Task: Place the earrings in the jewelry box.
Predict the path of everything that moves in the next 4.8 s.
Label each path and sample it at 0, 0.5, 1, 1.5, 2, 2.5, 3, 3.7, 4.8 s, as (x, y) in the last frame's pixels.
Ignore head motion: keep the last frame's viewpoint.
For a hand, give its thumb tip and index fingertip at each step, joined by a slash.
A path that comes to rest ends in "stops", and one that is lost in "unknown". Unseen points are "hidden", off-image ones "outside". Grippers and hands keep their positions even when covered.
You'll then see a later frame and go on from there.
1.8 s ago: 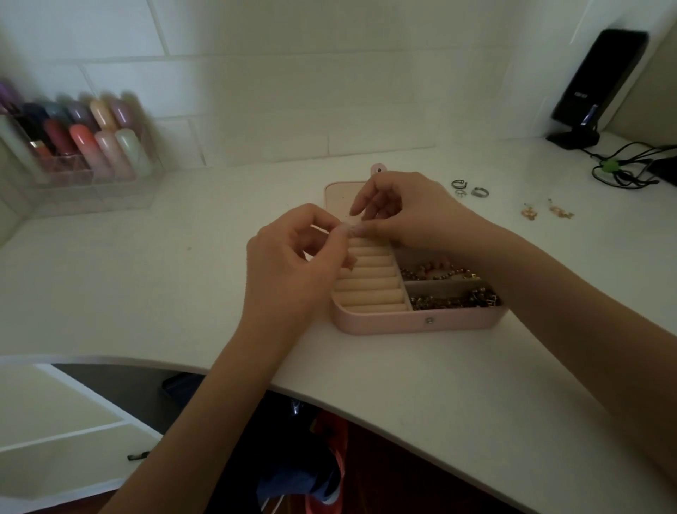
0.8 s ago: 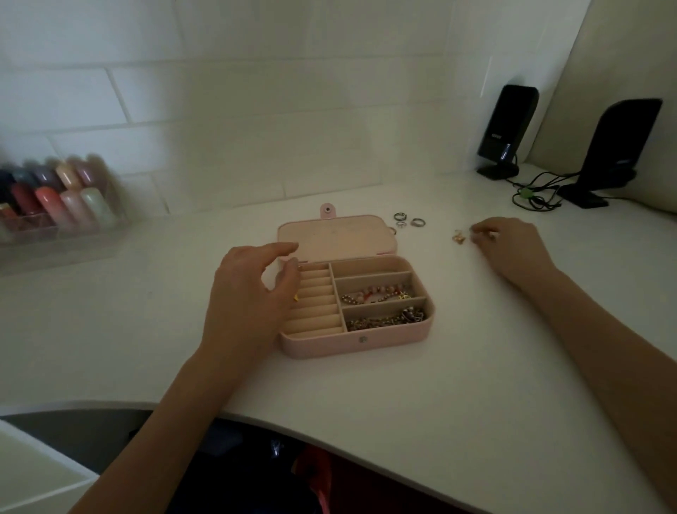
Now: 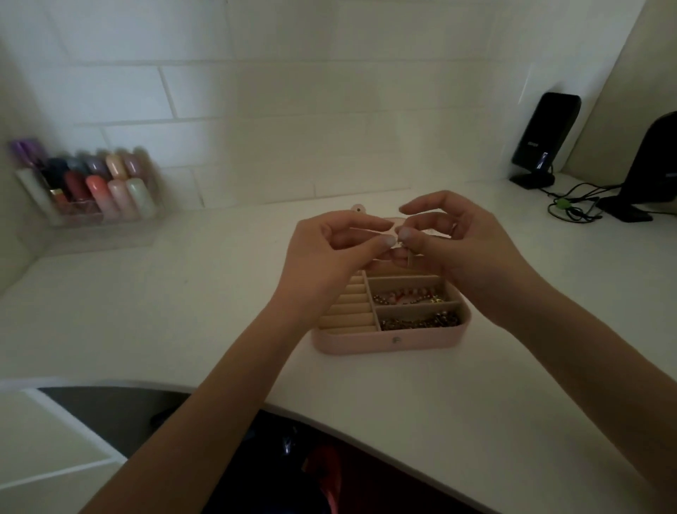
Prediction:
pearl flower earring: (402, 246) (357, 269) (359, 267) (350, 271) (363, 275) (357, 269) (340, 288) (339, 285) hidden
left hand: (391, 241)/(389, 226) (338, 258)/(343, 243) (343, 264)/(352, 243) (332, 256)/(335, 252) (339, 264)/(345, 257) (345, 258)/(349, 253) (325, 279)/(338, 280) (318, 276)/(322, 278) (326, 288)/(322, 278)
right hand: (399, 233)/(401, 213) (374, 274)/(368, 251) (348, 281)/(346, 273) (352, 285)/(357, 268) (369, 263)/(372, 301) (359, 260)/(365, 293) (346, 294)/(346, 288) (338, 288)/(334, 283) (340, 293)/(319, 291)

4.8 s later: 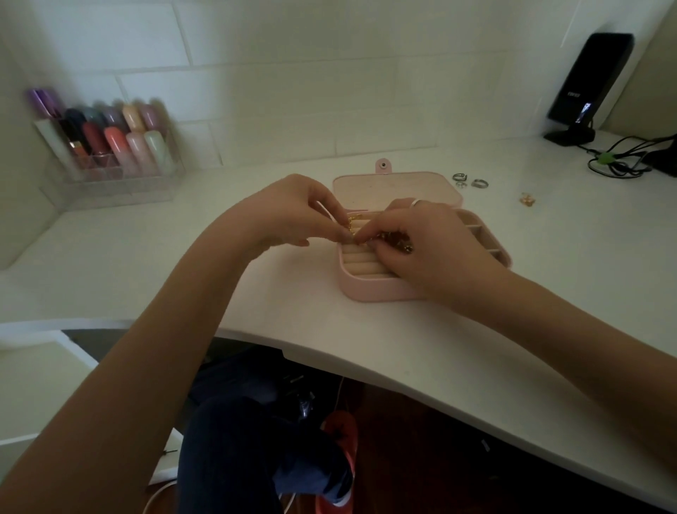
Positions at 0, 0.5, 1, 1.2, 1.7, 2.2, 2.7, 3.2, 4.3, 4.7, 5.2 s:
pearl flower earring: (527, 199) (527, 199) (527, 199) (527, 199) (508, 193) (490, 187) (472, 182) (447, 200) (389, 229) (386, 240) (384, 242)
left hand: (356, 236)/(351, 226) (352, 242)/(347, 230) (350, 241)/(347, 229) (351, 241)/(348, 230) (365, 228)/(351, 216) (451, 188)/(450, 183) (466, 193)/(457, 175) (437, 190)/(432, 189) (381, 228)/(390, 225) (370, 237)/(382, 232) (342, 230)/(374, 235)
right hand: (371, 240)/(349, 239) (369, 242)/(350, 232) (378, 265)/(363, 249) (395, 270)/(370, 250) (463, 197)/(447, 192) (521, 201)/(514, 200) (472, 170)/(471, 145) (448, 192)/(442, 158) (394, 223)/(411, 237) (387, 226)/(412, 243) (385, 229)/(408, 243)

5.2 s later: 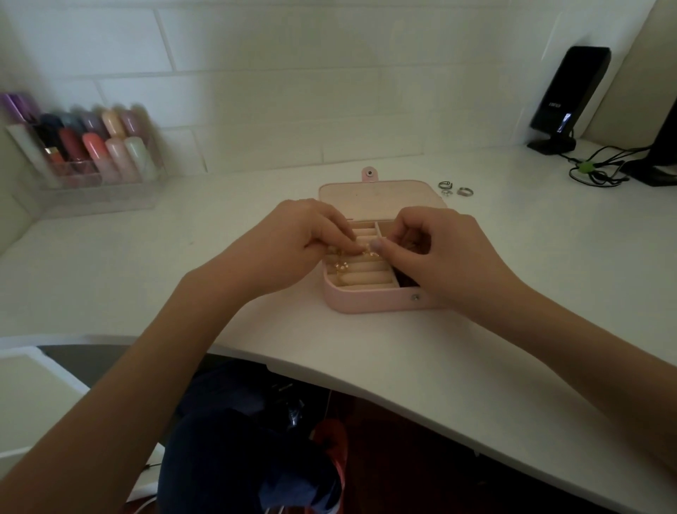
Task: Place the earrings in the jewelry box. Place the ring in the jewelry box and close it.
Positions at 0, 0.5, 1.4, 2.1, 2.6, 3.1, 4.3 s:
pink jewelry box: (383, 263) (383, 263) (383, 263) (383, 263) (400, 248) (400, 241) (384, 235)
silver band ring: (465, 192) (465, 192) (465, 192) (463, 193) (406, 187) hidden hidden
left hand: (326, 240)/(359, 244) (326, 238)/(363, 248) (333, 239)/(361, 249) (329, 182)/(326, 174) (348, 188)/(340, 170) (348, 181)/(334, 159) (322, 166)/(332, 163)
right hand: (369, 240)/(392, 254) (370, 241)/(391, 252) (371, 243)/(392, 278) (465, 195)/(458, 191) (411, 186)/(409, 165) (434, 171)/(424, 158) (400, 211)/(386, 193)

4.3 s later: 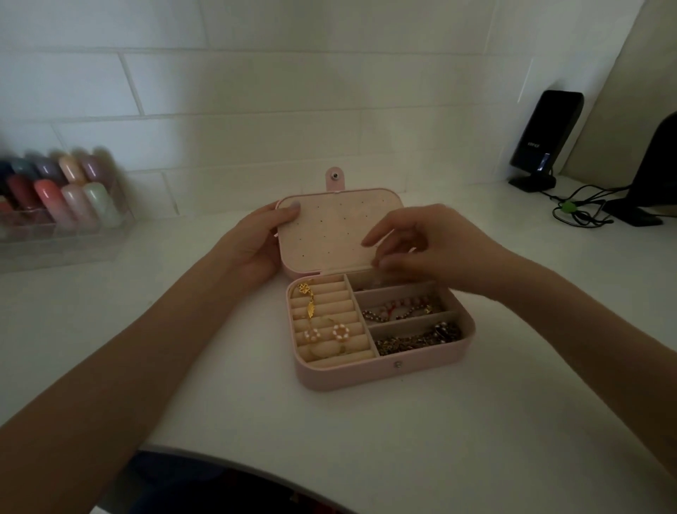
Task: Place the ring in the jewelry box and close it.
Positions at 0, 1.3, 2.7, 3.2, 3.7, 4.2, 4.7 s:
pink jewelry box: (365, 291) (361, 291) (358, 282) (359, 260) (363, 279) (352, 281) (347, 281)
left hand: (299, 212)/(311, 206) (297, 210)/(308, 203) (302, 206)/(311, 205) (315, 227)/(325, 170) (271, 278)/(329, 260) (312, 308)/(343, 212) (312, 305)/(338, 216)
right hand: (382, 265)/(366, 247) (441, 211)/(423, 200) (396, 236)/(400, 198) (409, 228)/(418, 199) (457, 241)/(395, 223) (352, 326)/(345, 228) (350, 323)/(347, 231)

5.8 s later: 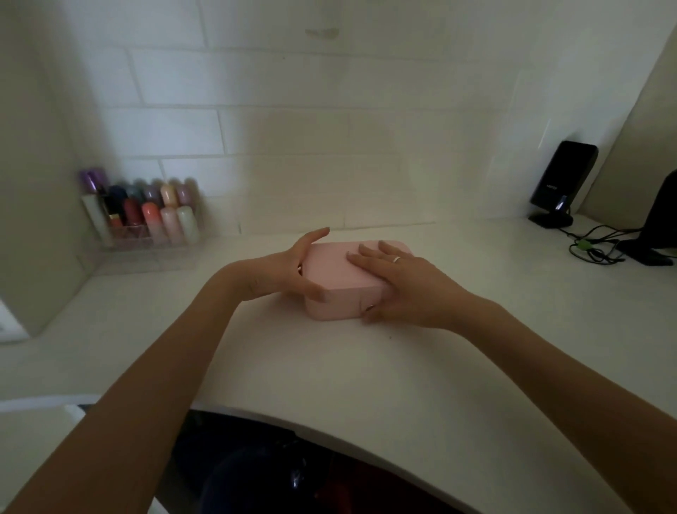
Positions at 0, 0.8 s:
pink jewelry box: (352, 280) (246, 236)
left hand: (332, 301)/(332, 233) (230, 261)/(218, 248)
right hand: (359, 319)/(347, 249) (240, 268)/(238, 216)

